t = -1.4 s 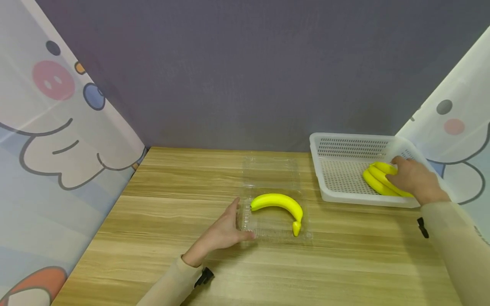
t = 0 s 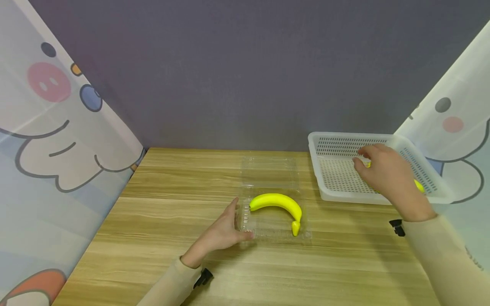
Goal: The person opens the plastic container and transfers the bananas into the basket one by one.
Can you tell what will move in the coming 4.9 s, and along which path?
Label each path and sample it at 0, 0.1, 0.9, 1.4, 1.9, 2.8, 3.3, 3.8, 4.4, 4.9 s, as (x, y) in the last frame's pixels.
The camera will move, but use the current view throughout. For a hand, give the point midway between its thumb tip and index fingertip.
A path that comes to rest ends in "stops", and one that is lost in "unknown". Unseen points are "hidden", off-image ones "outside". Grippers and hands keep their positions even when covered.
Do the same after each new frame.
right hand: (361, 159) (360, 159) (343, 162) (330, 167) (318, 174) (297, 183) (287, 191) (280, 196) (276, 200) (275, 201)

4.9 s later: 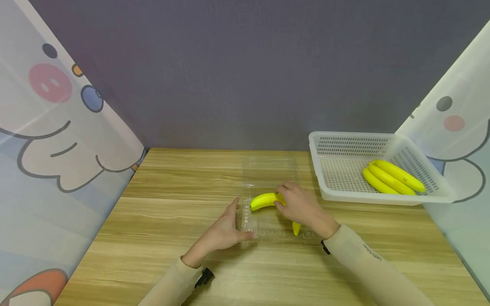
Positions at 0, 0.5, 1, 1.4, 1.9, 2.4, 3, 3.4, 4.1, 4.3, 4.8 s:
yellow banana: (271, 199) (268, 200) (264, 205) (262, 209) (258, 215) (257, 216) (257, 216) (257, 216) (259, 211) (260, 209) (262, 204)
right hand: (276, 201) (271, 203) (264, 209) (260, 212) (256, 222) (256, 225) (256, 225) (258, 224) (260, 219) (261, 216) (262, 211)

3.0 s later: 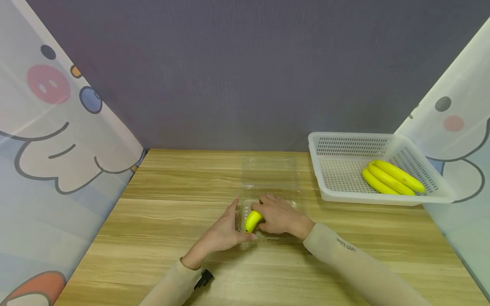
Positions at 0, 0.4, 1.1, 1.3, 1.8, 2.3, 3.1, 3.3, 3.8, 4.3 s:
yellow banana: (256, 217) (256, 216) (258, 212) (259, 210) (261, 205) (264, 200) (269, 191) (271, 188) (281, 182) (293, 176)
right hand: (255, 226) (258, 224) (260, 220) (261, 217) (262, 211) (264, 206) (272, 196) (273, 194) (282, 188) (296, 180)

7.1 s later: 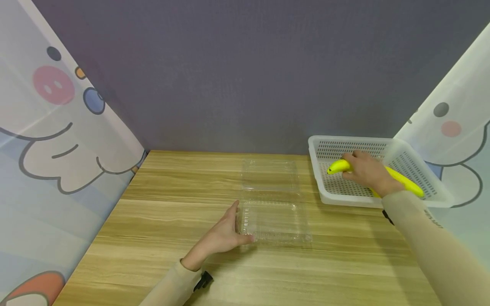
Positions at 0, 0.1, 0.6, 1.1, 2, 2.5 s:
yellow banana: (343, 165) (343, 165) (341, 170) (337, 175) stops
right hand: (347, 168) (347, 169) (344, 174) (342, 176) (338, 169) (334, 173)

